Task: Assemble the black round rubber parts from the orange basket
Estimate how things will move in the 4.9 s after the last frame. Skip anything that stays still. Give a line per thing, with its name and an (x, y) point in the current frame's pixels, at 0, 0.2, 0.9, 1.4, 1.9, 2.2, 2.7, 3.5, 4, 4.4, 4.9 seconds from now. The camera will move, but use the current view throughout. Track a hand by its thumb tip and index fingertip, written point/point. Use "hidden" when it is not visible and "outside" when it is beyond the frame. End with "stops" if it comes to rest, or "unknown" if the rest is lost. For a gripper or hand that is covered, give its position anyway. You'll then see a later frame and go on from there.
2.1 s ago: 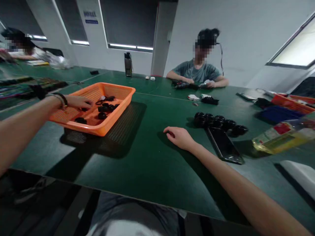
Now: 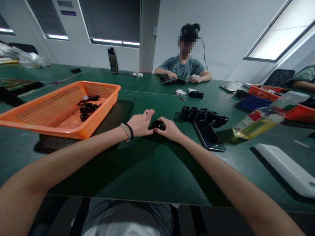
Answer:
black round rubber part: (160, 125) (159, 125) (158, 124) (158, 123) (160, 123) (158, 123) (155, 120) (154, 122) (154, 123) stops
left hand: (152, 130)/(153, 115) (147, 128)/(148, 120) (148, 132)/(148, 116) (146, 130)/(144, 123) (147, 127)/(148, 118) (147, 127)/(148, 118) (147, 126)/(148, 117) (149, 128)/(149, 118) (148, 128)/(149, 118) stops
right hand: (154, 130)/(156, 126) (154, 129)/(156, 125) (154, 128)/(155, 123) (155, 125)/(154, 120) (157, 124)/(156, 121) (157, 123)/(156, 121) (159, 123)/(159, 118) (156, 126)/(155, 120) (155, 129)/(154, 121) (155, 129)/(153, 122) (154, 131)/(152, 122)

